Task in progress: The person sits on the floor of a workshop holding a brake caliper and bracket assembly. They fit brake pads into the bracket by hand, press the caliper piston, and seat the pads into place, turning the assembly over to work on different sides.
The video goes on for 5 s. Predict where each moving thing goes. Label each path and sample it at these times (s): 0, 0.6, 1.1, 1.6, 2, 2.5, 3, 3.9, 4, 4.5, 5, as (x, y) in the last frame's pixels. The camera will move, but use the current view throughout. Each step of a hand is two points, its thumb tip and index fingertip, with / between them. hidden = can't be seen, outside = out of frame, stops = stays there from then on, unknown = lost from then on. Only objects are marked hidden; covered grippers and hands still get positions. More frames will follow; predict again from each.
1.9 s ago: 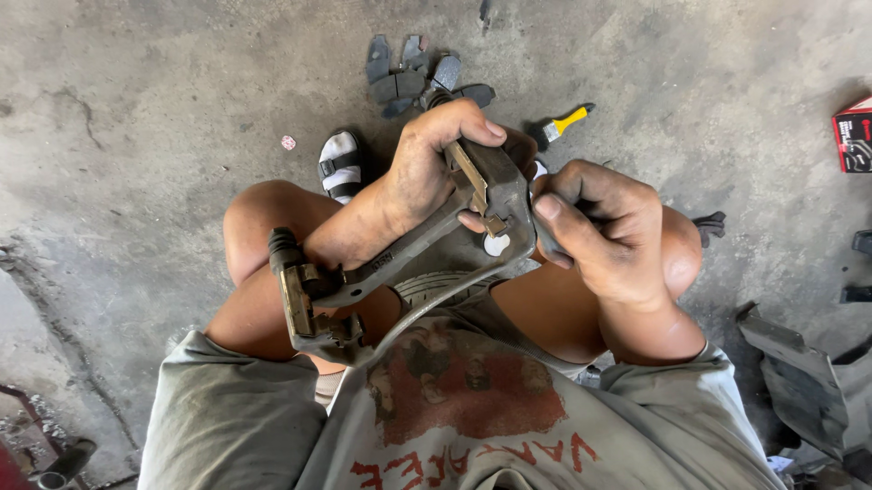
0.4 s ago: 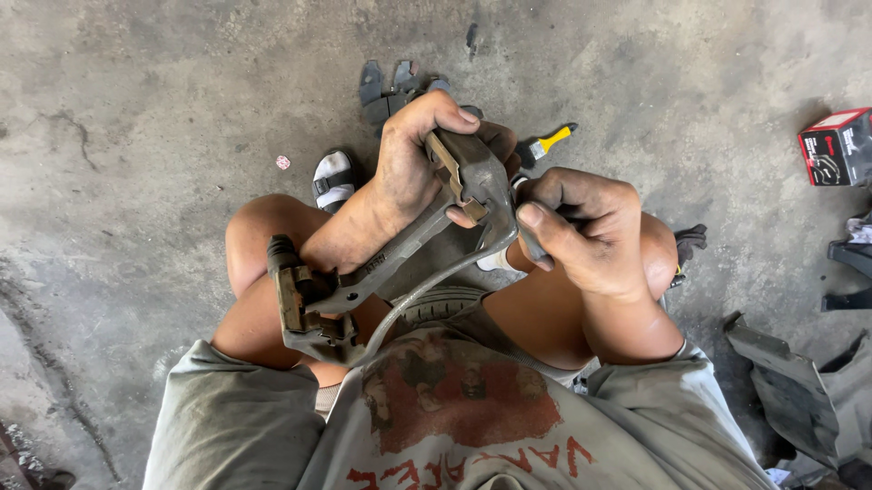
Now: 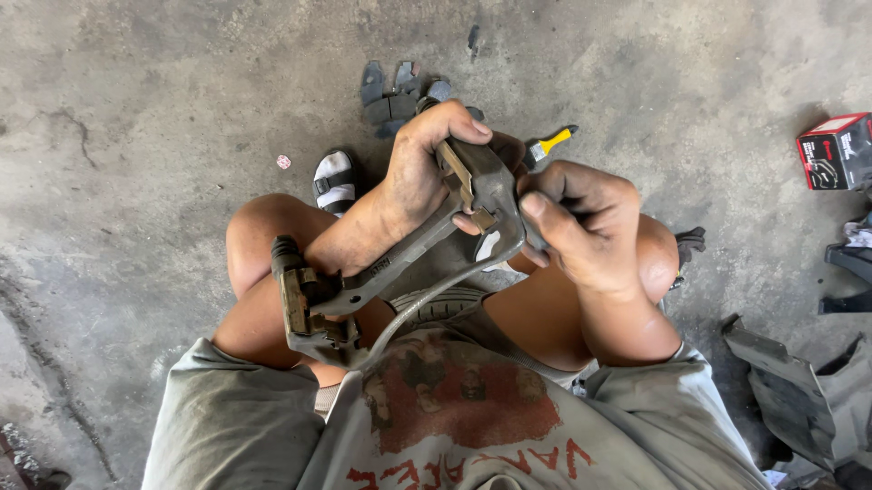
grey metal brake caliper bracket: (402, 256) (399, 255) (392, 258) (395, 256) (399, 274) (404, 291) (408, 291) stops
small dark piece of sandpaper: (531, 229) (532, 239) (518, 203) (544, 196) (534, 204) (527, 221) (527, 222) (532, 218) (540, 227) stops
left hand: (473, 123)/(483, 158) (465, 118)/(490, 159) (450, 117)/(474, 174) (453, 120)/(476, 180) (468, 141)/(481, 204) (487, 165)/(526, 194) (495, 158)/(506, 178) (503, 167)/(512, 186) (506, 171)/(515, 189) (505, 164)/(506, 180) (509, 163)/(511, 185)
right hand: (532, 199)/(548, 230) (532, 208)/(545, 236) (534, 180)/(534, 198) (536, 189)/(533, 180) (534, 205)/(550, 196) (519, 234)/(540, 231) (525, 242)/(537, 241) (523, 246)/(534, 238) (525, 273)/(537, 261) (530, 287)/(532, 270) (536, 277)/(536, 267)

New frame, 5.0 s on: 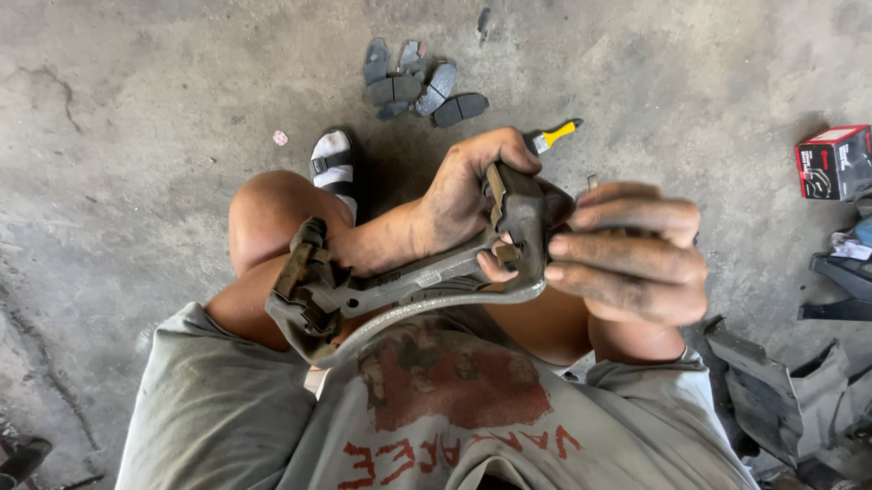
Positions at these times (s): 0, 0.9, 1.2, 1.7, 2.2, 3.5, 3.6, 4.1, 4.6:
grey metal brake caliper bracket: (420, 279) (407, 279) (410, 279) (407, 280) (408, 277) (409, 281) (412, 281) (407, 280) (400, 275)
small dark piece of sandpaper: (561, 225) (545, 209) (549, 212) (551, 210) (552, 211) (637, 208) (607, 217) (523, 243) (517, 212)
left hand: (525, 153)/(526, 175) (504, 153)/(529, 178) (505, 154)/(530, 188) (501, 158)/(522, 175) (502, 147)/(524, 164) (508, 160)/(502, 223) (508, 162)/(501, 227) (497, 154)/(522, 219) (490, 150)/(531, 203)
right hand: (549, 271)/(551, 261) (528, 260)/(539, 246) (531, 267)/(538, 254) (532, 266)/(539, 254) (534, 272)/(539, 256) (644, 224)/(651, 221) (628, 210)/(631, 215) (520, 254)/(538, 252) (514, 242)/(514, 235)

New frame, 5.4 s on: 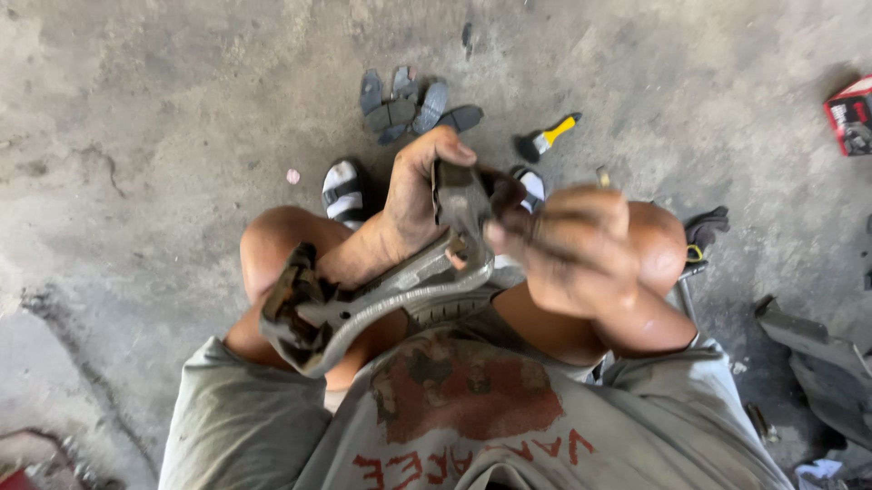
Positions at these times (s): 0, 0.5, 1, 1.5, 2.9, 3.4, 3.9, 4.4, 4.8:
grey metal brake caliper bracket: (390, 284) (394, 255) (402, 260) (402, 252) (391, 256) (392, 247) stops
small dark piece of sandpaper: (504, 220) (571, 125) (520, 202) (511, 210) (509, 148) (497, 150) (494, 138) (483, 149) (504, 128)
left hand: (464, 150)/(493, 198) (455, 110)/(462, 172) (486, 142)/(488, 190) (477, 123)/(493, 176) (453, 112)/(494, 156) (439, 106)/(483, 135) (442, 107)/(471, 139) (439, 104)/(468, 120) (451, 104)/(482, 134)
right hand: (500, 240)/(487, 236) (572, 131)/(575, 121) (529, 206)/(530, 189) (520, 188)/(511, 181) (549, 145)/(537, 133) (519, 169)/(503, 155) (519, 161)/(490, 136) (518, 144)/(492, 141) (529, 165)/(502, 132)

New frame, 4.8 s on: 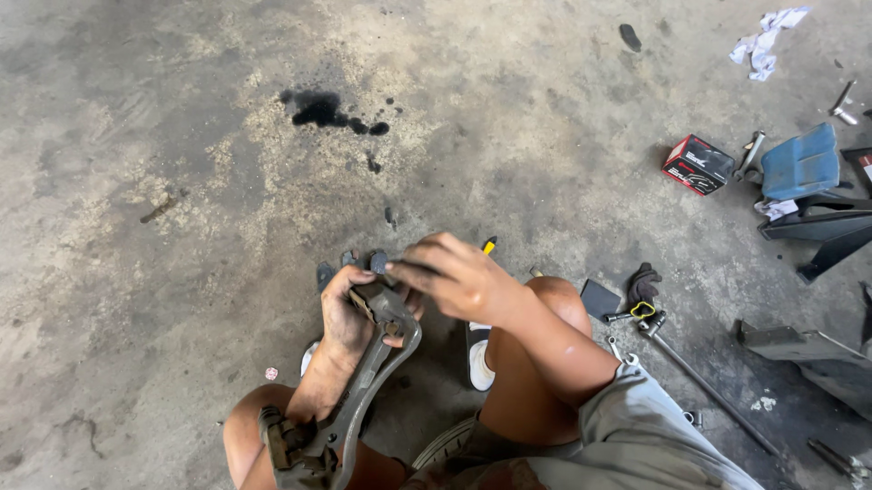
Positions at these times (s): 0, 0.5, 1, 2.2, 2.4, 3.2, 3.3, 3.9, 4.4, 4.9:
grey metal brake caliper bracket: (354, 389) (357, 388) (353, 389) (339, 289) (344, 295) (332, 296) (323, 300) (321, 307) (328, 308) (343, 295)
small dark piece of sandpaper: (396, 269) (384, 286) (394, 281) (400, 224) (404, 238) (353, 274) (357, 268) (342, 278) (359, 266) (368, 248)
left hand: (365, 268)/(393, 280) (361, 265)/(382, 270) (363, 264)/(388, 270) (289, 200)/(344, 208) (309, 194)/(359, 206) (297, 191)/(337, 213) (289, 196)/(326, 221) (286, 205)/(320, 229) (285, 205)/(325, 225) (303, 193)/(344, 199)
right hand: (428, 288)/(392, 272) (411, 292)/(384, 283) (412, 289)/(386, 278) (415, 226)/(406, 219) (403, 243)/(396, 230) (377, 301)/(345, 289) (372, 293)/(347, 278) (356, 304)/(332, 286) (367, 288)/(351, 269) (380, 262)/(351, 246)

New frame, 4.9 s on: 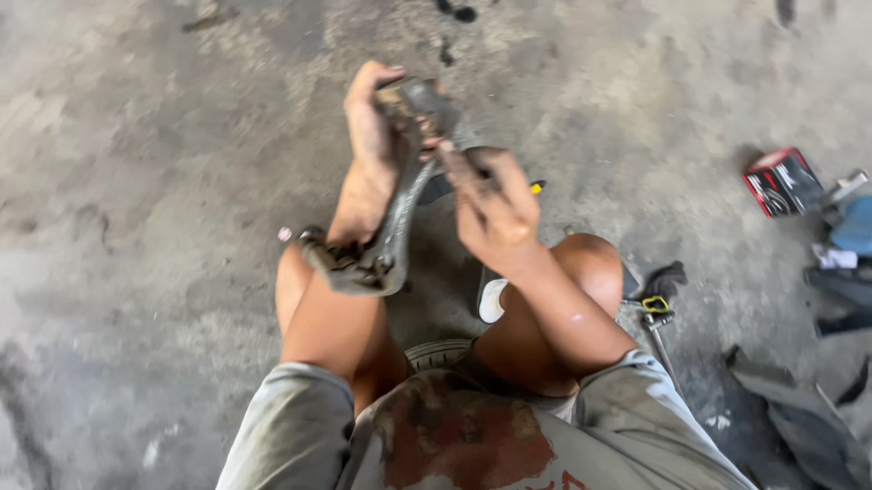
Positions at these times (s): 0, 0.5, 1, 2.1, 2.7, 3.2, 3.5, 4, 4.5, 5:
grey metal brake caliper bracket: (398, 197) (400, 197) (401, 196) (400, 203) (403, 204) (403, 192) (389, 169) (394, 149) (397, 155) (384, 150)
small dark piece of sandpaper: (456, 158) (430, 192) (429, 163) (530, 70) (459, 137) (383, 272) (493, 167) (466, 136) (465, 147) (463, 159)
left hand: (393, 64)/(434, 88) (399, 62)/(442, 85) (400, 64)/(447, 82) (401, 68)/(451, 95) (410, 71)/(441, 94) (401, 66)/(412, 113) (353, 54)/(375, 98) (294, 53)/(319, 68) (403, 114)/(323, 44) (288, 83)/(377, 54)
right hand: (459, 178)/(443, 150) (435, 187)/(419, 177) (425, 183)/(418, 183) (529, 107)/(526, 72) (464, 173)/(443, 150) (433, 261)/(403, 251) (508, 161)/(497, 160) (471, 140)/(459, 137) (447, 136)/(439, 146) (432, 153)/(415, 151)

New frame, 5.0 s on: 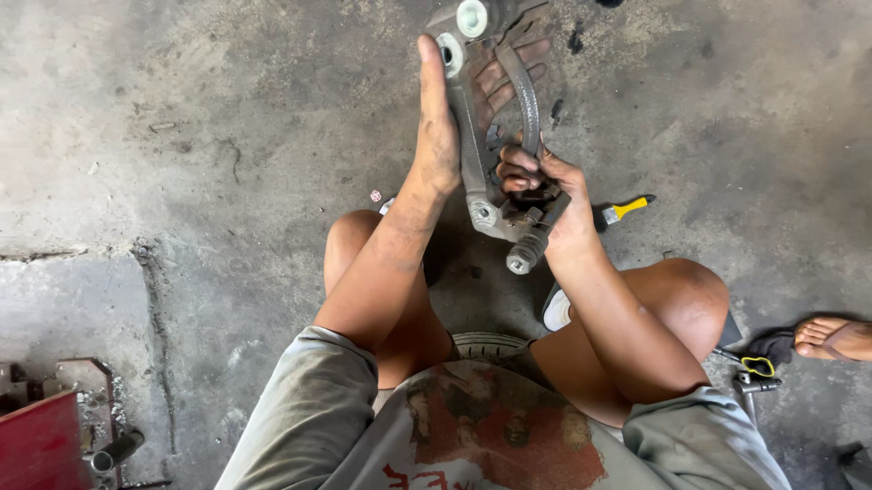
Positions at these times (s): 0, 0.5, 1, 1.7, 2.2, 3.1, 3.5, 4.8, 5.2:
grey metal brake caliper bracket: (493, 133) (477, 163) (475, 196) (472, 187) (474, 190) (479, 185) (474, 186) (469, 195) hidden
small dark piece of sandpaper: (573, 156) (568, 168) (512, 213) (518, 207) (502, 223) (490, 230) (521, 200) (525, 230) (498, 245)
left hand: (418, 54)/(509, 34) (434, 63)/(529, 70) (487, 87)/(538, 121) (478, 93)/(539, 118) (491, 88)/(541, 121) (483, 84)/(546, 125) (475, 91)/(537, 125) (431, 118)/(514, 137) unknown
right hand: (541, 145)/(524, 140) (570, 167)/(571, 155) (537, 229)/(507, 207) (538, 227)/(510, 209) (526, 233)/(500, 220) (519, 237)/(488, 227) (532, 221)/(509, 203) (520, 233)/(539, 231) (505, 246)/(515, 244)

